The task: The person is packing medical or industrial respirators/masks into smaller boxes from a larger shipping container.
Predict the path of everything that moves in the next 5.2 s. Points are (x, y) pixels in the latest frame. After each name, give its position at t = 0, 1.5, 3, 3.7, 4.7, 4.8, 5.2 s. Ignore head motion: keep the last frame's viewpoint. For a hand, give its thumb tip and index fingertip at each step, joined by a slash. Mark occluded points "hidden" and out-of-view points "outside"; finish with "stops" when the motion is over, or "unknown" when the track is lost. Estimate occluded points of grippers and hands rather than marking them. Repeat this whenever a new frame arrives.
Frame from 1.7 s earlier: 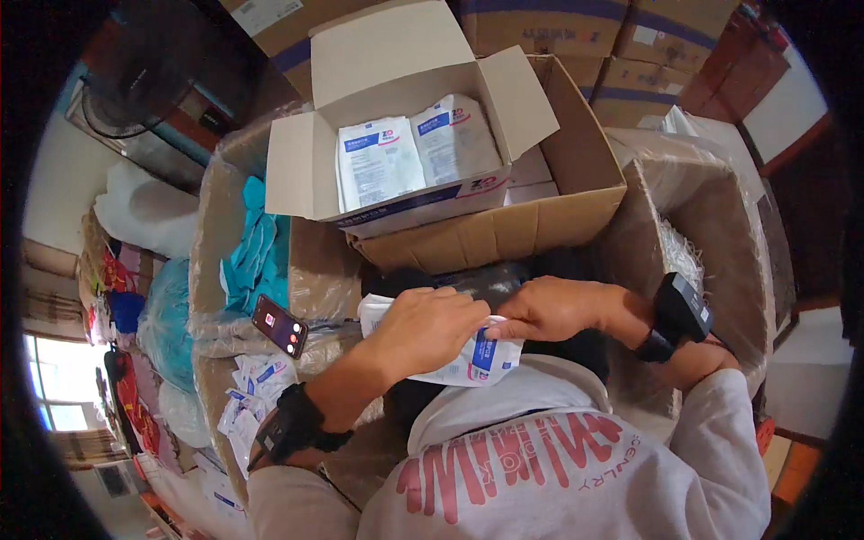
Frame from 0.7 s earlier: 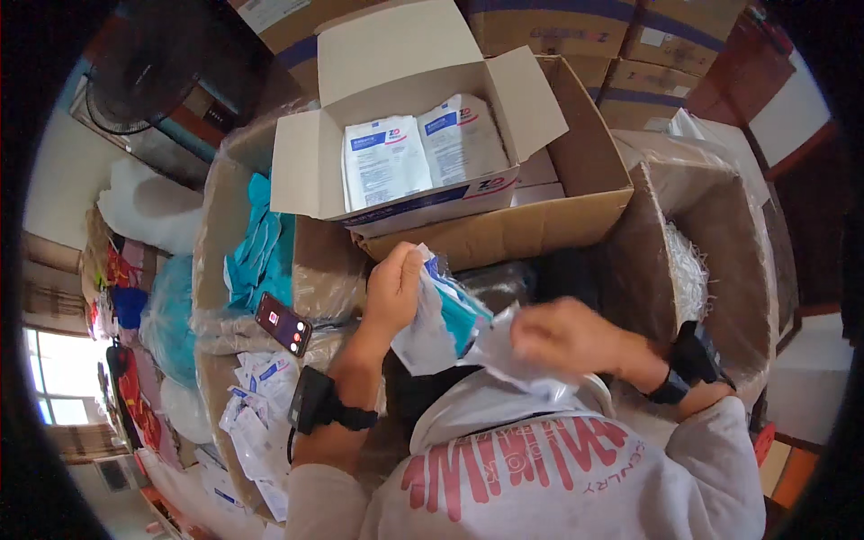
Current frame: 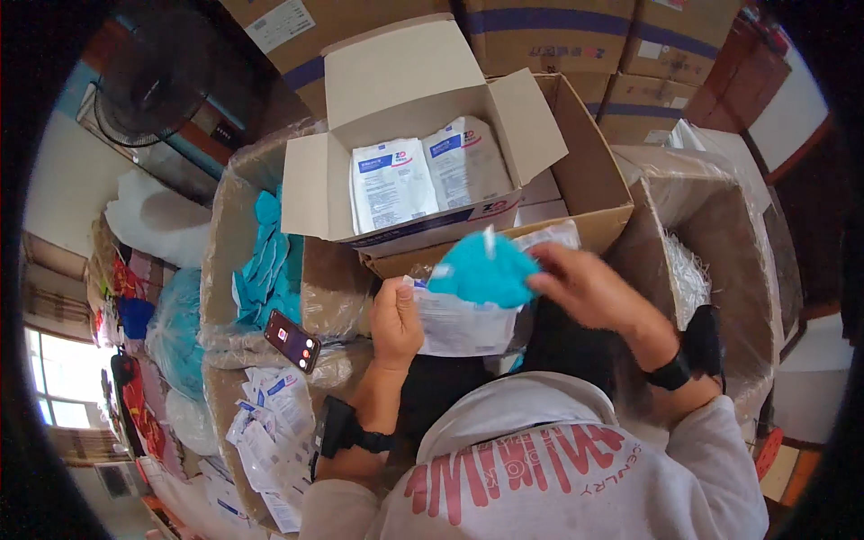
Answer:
white printed mask wrappers: (462, 321) (455, 328) (273, 402) hidden hidden hidden hidden
teal folded respirator mask: (486, 273) (541, 356) (604, 313) (618, 389) (497, 251) (500, 249) (514, 251)
teal folded respirator mask: hidden hidden (533, 217) (569, 272) hidden hidden hidden
white elastic mask straps: hidden hidden (526, 314) (560, 367) (504, 335) (499, 325) (504, 327)
left hand: (408, 287)/(412, 284) (426, 314)/(437, 305) (248, 378)/(238, 372) (540, 278)/(544, 253) (465, 252)/(468, 226) (462, 251)/(464, 226) (468, 263)/(470, 237)
right hand: (536, 283)/(533, 261) (479, 306)/(469, 291) (597, 216)/(593, 221) (589, 319)/(560, 299) (553, 250)/(554, 207) (545, 274)/(530, 248) (559, 256)/(540, 248)

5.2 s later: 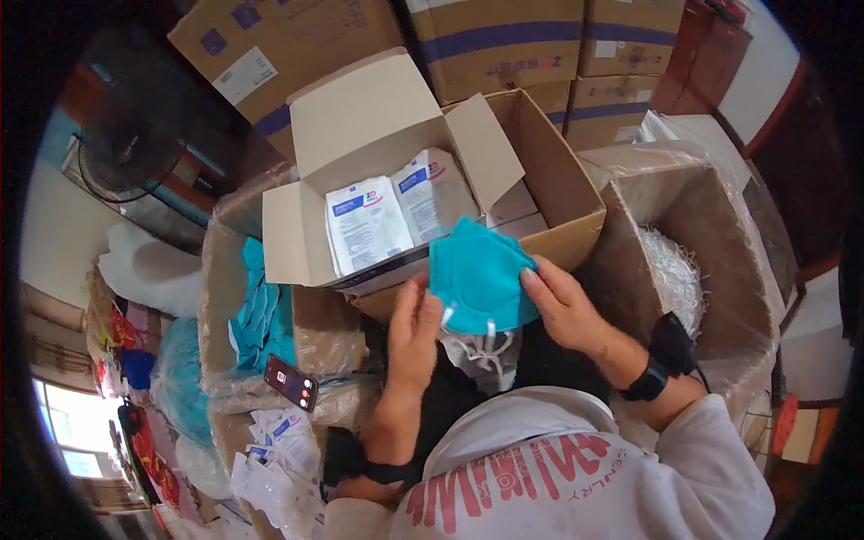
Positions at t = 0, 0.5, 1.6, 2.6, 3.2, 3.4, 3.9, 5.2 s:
teal folded respirator mask: (481, 278) (481, 312) (468, 303) (406, 295) (398, 395) (450, 426) (425, 417) (427, 389)
white elastic mask straps: (481, 351) hidden hidden (456, 310) (482, 336) (480, 355) (440, 358) (423, 335)
left hand: (437, 296)/(439, 270) (438, 299)/(441, 266) (427, 280)/(420, 255) (382, 209)/(399, 238) (432, 358)/(429, 352) (490, 396)/(483, 390) (433, 369)/(450, 355) (415, 339)/(432, 335)
right hand: (524, 277)/(507, 270) (524, 297)/(500, 278) (505, 298)/(488, 293) (490, 324)/(483, 337) (512, 314)/(515, 320) (483, 335)/(476, 332) (479, 339)/(477, 347) (453, 349)/(446, 364)

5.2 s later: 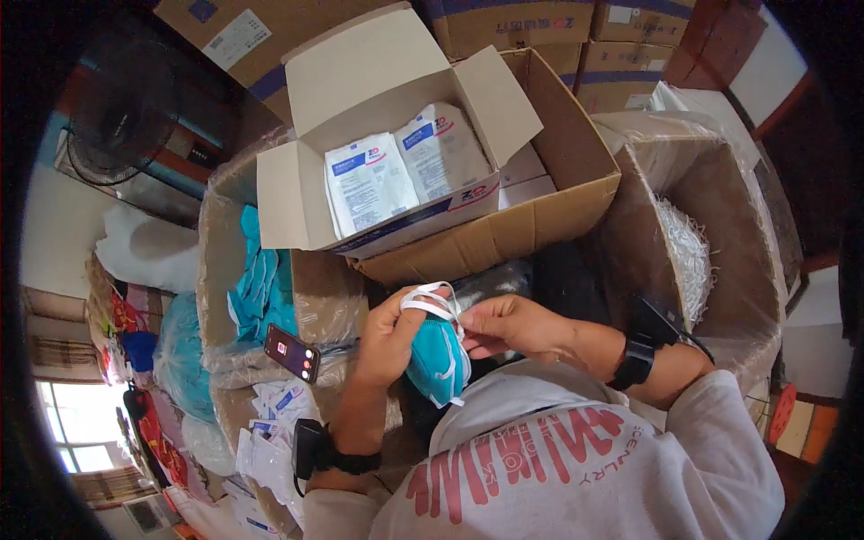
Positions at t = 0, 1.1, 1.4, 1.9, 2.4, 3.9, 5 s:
teal folded respirator mask: (437, 359) (419, 367) (405, 402) (444, 407) hidden (337, 229) (467, 379)
white elastic mask straps: (432, 300) (419, 300) (449, 322) (466, 355) (513, 411) (439, 278) (450, 329)
left hand: (424, 305)/(442, 300) (395, 304)/(418, 314) (430, 350)/(441, 357) (475, 366)/(474, 368) (522, 421)/(516, 429) (273, 181)/(305, 177) (459, 332)/(473, 324)
right hand: (465, 316)/(456, 331) (457, 303)/(449, 306) (484, 291)/(491, 293) (483, 376)/(484, 366) (561, 424)/(561, 416) (489, 301)/(473, 331) (489, 353)/(497, 347)

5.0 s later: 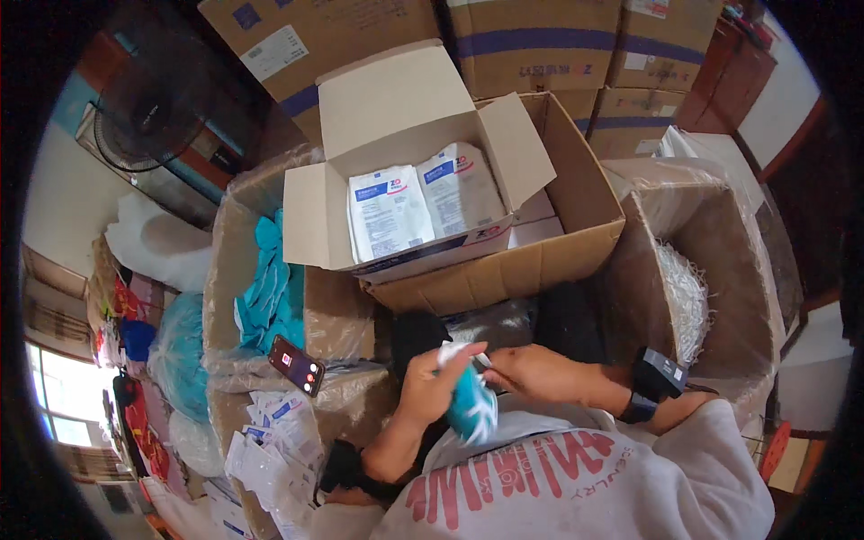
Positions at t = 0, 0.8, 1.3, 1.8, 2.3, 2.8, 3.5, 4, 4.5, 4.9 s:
teal folded respirator mask: (468, 402) (448, 401) (437, 400) (436, 378) (410, 349) (416, 336) (369, 205) (406, 222) (380, 210) (402, 159)
white elastic mask straps: (456, 355) (508, 431) (460, 344) (469, 375) (461, 354) (462, 360) (459, 259) (481, 303) (350, 315) (414, 321)
left hand: (465, 358)/(478, 353) (510, 441)/(501, 437) (465, 360)/(454, 345) (428, 309)/(439, 308) (357, 283)/(390, 297) (383, 275)/(400, 302) (335, 147)/(351, 177) (332, 157)/(377, 176) (337, 137)/(361, 171) (330, 120)/(340, 136)
right hand: (491, 380)/(498, 376) (604, 426)/(613, 428) (514, 330)/(512, 337) (462, 361)/(452, 359) (519, 380)/(499, 349) (463, 351)/(467, 351) (465, 373)/(481, 363) (481, 259)/(456, 283) (358, 357)/(364, 335) (426, 340)/(413, 315)

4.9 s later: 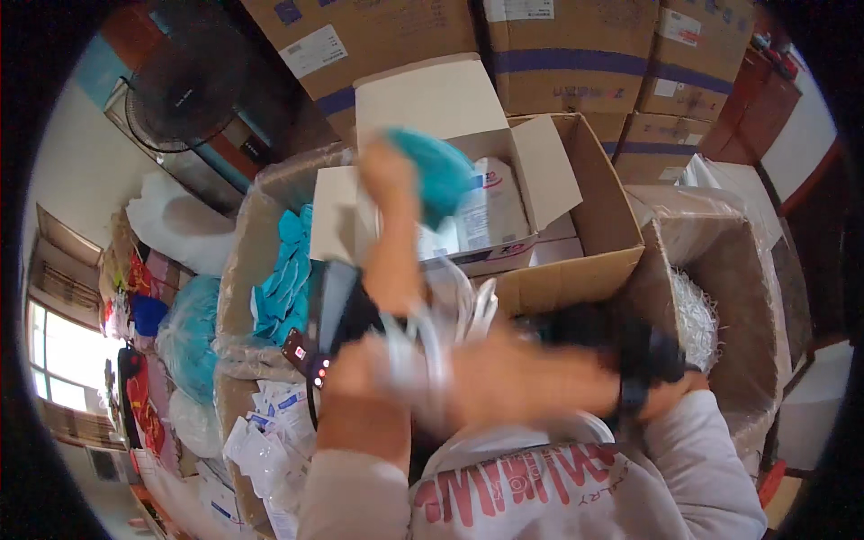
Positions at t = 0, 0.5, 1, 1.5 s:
teal folded respirator mask: (432, 173) (231, 243) hidden hidden
white elastic mask straps: (432, 331) (732, 316) hidden hidden
left hand: (366, 127)/(373, 144) (190, 234)/(206, 243) (316, 158)/(322, 152) (490, 203)/(490, 195)
right hand: (441, 350)/(431, 325) (741, 302)/(744, 299) (663, 232)/(658, 227) (543, 211)/(552, 180)

